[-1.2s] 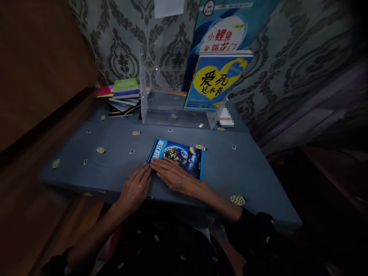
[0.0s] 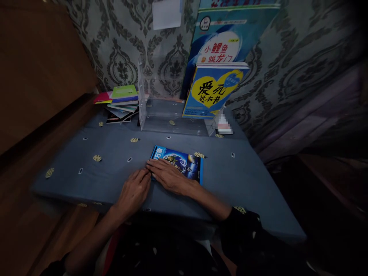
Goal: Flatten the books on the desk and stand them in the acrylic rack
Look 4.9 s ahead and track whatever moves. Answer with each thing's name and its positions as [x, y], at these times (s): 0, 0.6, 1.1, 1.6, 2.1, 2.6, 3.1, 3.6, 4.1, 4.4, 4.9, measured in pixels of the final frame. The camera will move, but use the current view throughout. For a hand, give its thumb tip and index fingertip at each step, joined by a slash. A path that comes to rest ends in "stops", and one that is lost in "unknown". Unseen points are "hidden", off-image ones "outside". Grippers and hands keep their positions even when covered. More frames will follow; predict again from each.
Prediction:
left hand: [149, 179]/[153, 175] [150, 176]/[151, 179] [156, 161]/[160, 157] [159, 156]/[165, 150] [165, 155]/[168, 150] [169, 156]/[171, 151] [173, 156]/[175, 153] [179, 159]/[179, 154] [185, 161]/[184, 157] [189, 163]/[188, 157] [195, 167]/[197, 159]
right hand: [152, 174]/[144, 167] [153, 163]/[149, 155] [162, 159]/[156, 149] [166, 162]/[164, 151] [168, 164]/[168, 152] [170, 165]/[171, 153] [174, 166]/[173, 153] [179, 167]/[179, 155] [187, 170]/[186, 157] [193, 171]/[190, 158] [197, 171]/[193, 157]

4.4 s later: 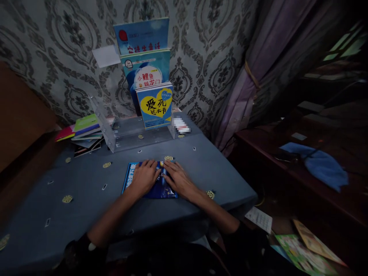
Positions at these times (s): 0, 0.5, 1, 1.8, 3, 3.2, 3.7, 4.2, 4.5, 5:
blue book with Earth cover: [150, 179] [149, 179] [150, 179] [149, 179] [149, 180] [149, 180] [147, 181] [144, 188] [136, 187] [137, 192]
left hand: [159, 170]/[158, 164] [165, 172]/[166, 163] [168, 172]/[170, 163] [169, 176]/[174, 168] [172, 189]/[176, 179] [172, 192]/[177, 181] [172, 202]/[177, 190] [163, 220]/[169, 213] [147, 226]/[155, 224] [121, 189]/[115, 178]
right hand: [164, 175]/[160, 164] [168, 174]/[163, 163] [169, 178]/[165, 165] [172, 194]/[167, 180] [178, 205]/[169, 194] [179, 206]/[169, 196] [180, 212]/[168, 203] [168, 197]/[160, 186] [153, 194]/[147, 180] [143, 183]/[138, 174]

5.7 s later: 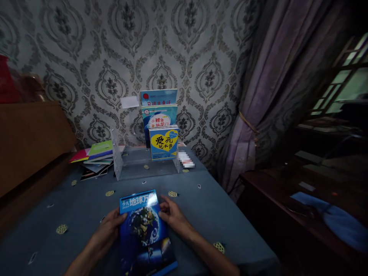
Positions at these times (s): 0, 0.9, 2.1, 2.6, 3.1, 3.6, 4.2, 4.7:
blue book with Earth cover: [145, 232] [167, 138] [167, 152] [166, 154] [166, 153] [165, 155] [166, 157] hidden
left hand: [133, 214]/[135, 209] [155, 134]/[158, 128] [157, 151]/[158, 146] [152, 155]/[152, 155] [153, 152]/[151, 153] [153, 154]/[150, 155] [152, 160]/[148, 161] [131, 164]/[131, 165]
right hand: [157, 214]/[154, 200] [178, 135]/[174, 132] unknown

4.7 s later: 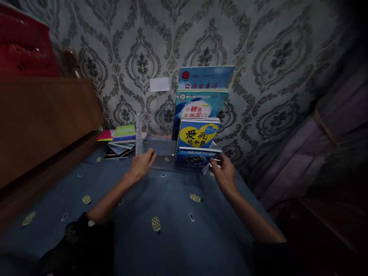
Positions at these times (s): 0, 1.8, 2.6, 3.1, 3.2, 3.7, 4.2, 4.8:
light green book: [125, 131] [126, 131] [108, 158] [117, 191] [123, 194] [171, 225] [171, 223] [171, 220]
left hand: [154, 155]/[153, 156] [127, 138]/[131, 134] [97, 178]/[114, 167] [112, 190]/[113, 178] [118, 193]/[119, 182] [163, 218]/[159, 200] [159, 201]/[160, 190] [161, 197]/[163, 188]

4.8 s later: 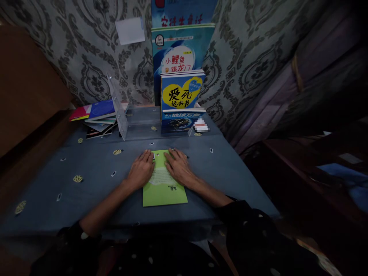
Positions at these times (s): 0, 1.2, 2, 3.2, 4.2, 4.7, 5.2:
left hand: [153, 162]/[153, 154] [160, 160]/[161, 153] [168, 159]/[169, 152] [172, 159]/[176, 153] [174, 165]/[179, 159] [175, 174]/[180, 167] [177, 186]/[184, 176]
right hand: [166, 162]/[164, 153] [169, 160]/[168, 151] [173, 158]/[172, 153] [175, 161]/[172, 155] [176, 169]/[172, 162] [178, 178]/[174, 170] [183, 191]/[176, 180]

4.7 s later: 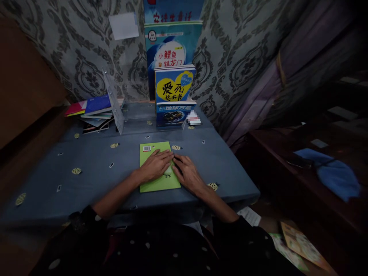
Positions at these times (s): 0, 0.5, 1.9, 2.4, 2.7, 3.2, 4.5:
left hand: [170, 163]/[175, 157] [171, 173]/[178, 165] [172, 150]/[173, 143] [171, 152]/[173, 144] [171, 153]/[173, 147] [172, 157]/[175, 152] [173, 173]/[179, 167]
right hand: [173, 166]/[169, 160] [177, 177]/[170, 168] [173, 180]/[167, 169] [173, 180]/[168, 170] [173, 180]/[167, 171] [173, 180]/[167, 171] [175, 180]/[170, 176]

